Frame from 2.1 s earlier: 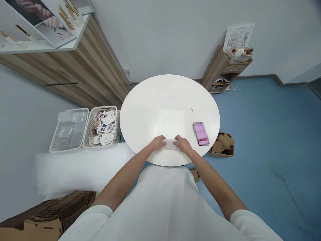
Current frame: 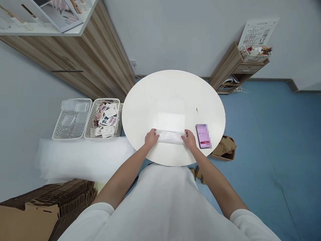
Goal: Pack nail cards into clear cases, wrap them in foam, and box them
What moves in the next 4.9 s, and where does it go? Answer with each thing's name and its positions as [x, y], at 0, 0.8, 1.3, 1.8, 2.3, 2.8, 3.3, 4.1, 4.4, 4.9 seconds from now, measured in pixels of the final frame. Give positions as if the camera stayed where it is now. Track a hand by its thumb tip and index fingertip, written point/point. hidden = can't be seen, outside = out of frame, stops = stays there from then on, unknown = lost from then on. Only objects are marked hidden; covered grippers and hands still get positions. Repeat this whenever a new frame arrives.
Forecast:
white foam-wrapped case: [170, 135] [170, 143] [169, 139] [169, 138] [168, 144] [167, 140] [167, 135] [167, 135] [168, 141] [166, 140]
left hand: [158, 135]/[156, 130] [164, 155]/[170, 146] [163, 146]/[164, 143] [154, 141]/[153, 134] [162, 153]/[167, 143] [161, 143]/[163, 139] [154, 135]/[153, 130] [167, 152]/[171, 140] [166, 161]/[171, 149] [169, 159]/[173, 146]
right hand: [183, 136]/[185, 131] [174, 156]/[173, 148] [176, 145]/[175, 143] [183, 136]/[185, 130] [172, 154]/[170, 144] [173, 143]/[172, 141] [180, 136]/[184, 131] [175, 137]/[182, 134] [177, 145]/[179, 144] [176, 142]/[177, 142]

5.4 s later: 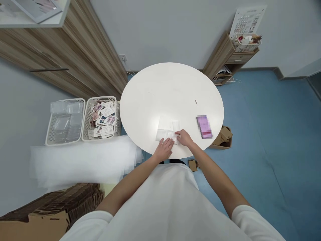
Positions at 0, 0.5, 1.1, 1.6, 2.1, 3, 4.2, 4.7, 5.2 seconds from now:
white foam-wrapped case: [168, 133] [167, 134] [168, 132] [171, 128] [171, 127] [172, 131] stops
left hand: [171, 153]/[176, 142] [170, 151]/[164, 142] [165, 137]/[162, 137] [174, 140]/[175, 136] [176, 146]/[176, 138] [173, 147]/[176, 135] [167, 134]/[163, 132] [166, 135]/[166, 131] [164, 135]/[162, 133]
right hand: [177, 138]/[175, 134] [175, 142]/[173, 130] [176, 140]/[173, 130] [175, 140]/[172, 130] [174, 132]/[174, 129] [176, 144]/[171, 133] [176, 133]/[178, 126] [177, 142]/[175, 135] [179, 138]/[180, 135]

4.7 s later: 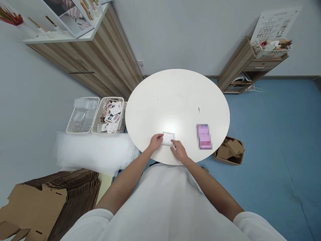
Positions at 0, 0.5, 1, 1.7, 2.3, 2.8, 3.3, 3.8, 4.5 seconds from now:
white foam-wrapped case: [168, 139] [167, 138] [159, 131] [136, 113] stops
left hand: [162, 139]/[163, 135] [160, 139]/[159, 137] [155, 134]/[153, 129] [133, 119]/[132, 114] [131, 124]/[126, 118] [126, 177]/[125, 168] [51, 221]/[50, 218] [51, 221]/[60, 216] [43, 231]/[50, 225]
right hand: [172, 148]/[171, 140] [174, 145]/[176, 141] [163, 134]/[165, 131] [140, 117]/[143, 115] [144, 123]/[147, 120] [139, 153]/[138, 152] [89, 185]/[79, 181] [57, 194]/[52, 191] [45, 189]/[48, 186]

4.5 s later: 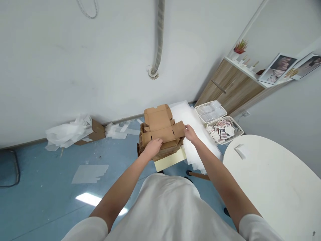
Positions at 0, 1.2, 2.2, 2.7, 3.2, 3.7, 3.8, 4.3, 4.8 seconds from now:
brown cardboard mailer box: [161, 128] [169, 128] [249, 162] [271, 203] [260, 198] [260, 199] [259, 198] [262, 197] [263, 201]
left hand: [161, 144]/[162, 145] [165, 147]/[167, 146] [213, 160]/[204, 150] [244, 185]/[240, 176] [247, 187]/[243, 174] [243, 204]/[248, 202] [243, 201]/[247, 202] [243, 194]/[241, 198] [241, 197]/[240, 199]
right hand: [183, 129]/[182, 129] [183, 129]/[186, 123] [279, 181]/[275, 176] outside/[299, 234] [280, 238]/[283, 231] [286, 213]/[288, 209] [284, 210]/[284, 207] [287, 213]/[284, 210] [289, 228]/[285, 228]

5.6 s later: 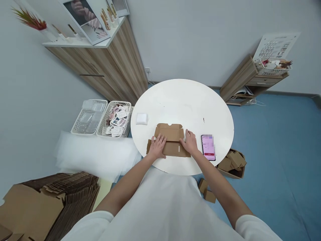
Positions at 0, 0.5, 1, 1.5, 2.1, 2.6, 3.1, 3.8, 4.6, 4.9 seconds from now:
left hand: [165, 158]/[167, 138] [158, 152]/[149, 139] [150, 147]/[152, 145] [158, 147]/[157, 146] [157, 147]/[156, 147] [156, 148]/[155, 148] [160, 160]/[156, 142] [160, 159]/[161, 140] stops
right hand: [180, 139]/[184, 131] [173, 157]/[171, 139] [172, 158]/[171, 141] [172, 159]/[170, 141] [171, 161]/[170, 143] [171, 161]/[170, 143] [171, 161]/[170, 143] [172, 160]/[172, 142] [189, 151]/[192, 144] [184, 152]/[187, 145]

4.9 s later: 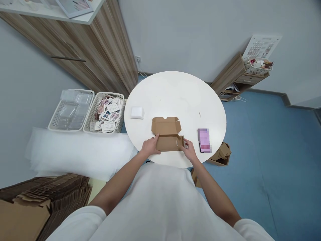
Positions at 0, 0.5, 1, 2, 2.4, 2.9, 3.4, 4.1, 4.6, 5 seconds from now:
brown cardboard mailer box: [167, 135] [166, 135] [168, 135] [168, 135] [174, 133] [176, 133] [175, 133] [175, 132] [177, 130] [177, 130]
left hand: [161, 154]/[159, 134] [161, 154]/[159, 134] [162, 158]/[160, 135] [165, 158]/[160, 135] [168, 153]/[167, 131] [170, 153]/[169, 130] [171, 156]/[169, 131] [172, 154]/[162, 131] [136, 124]/[130, 122] [134, 115]/[133, 113]
right hand: [182, 146]/[185, 139] [179, 146]/[179, 140] [179, 144]/[179, 140] [181, 143]/[181, 143] [185, 141]/[185, 140] [184, 141]/[188, 138] [184, 142]/[189, 137] [188, 143]/[194, 135] [159, 131]/[160, 124] [140, 114]/[145, 112]

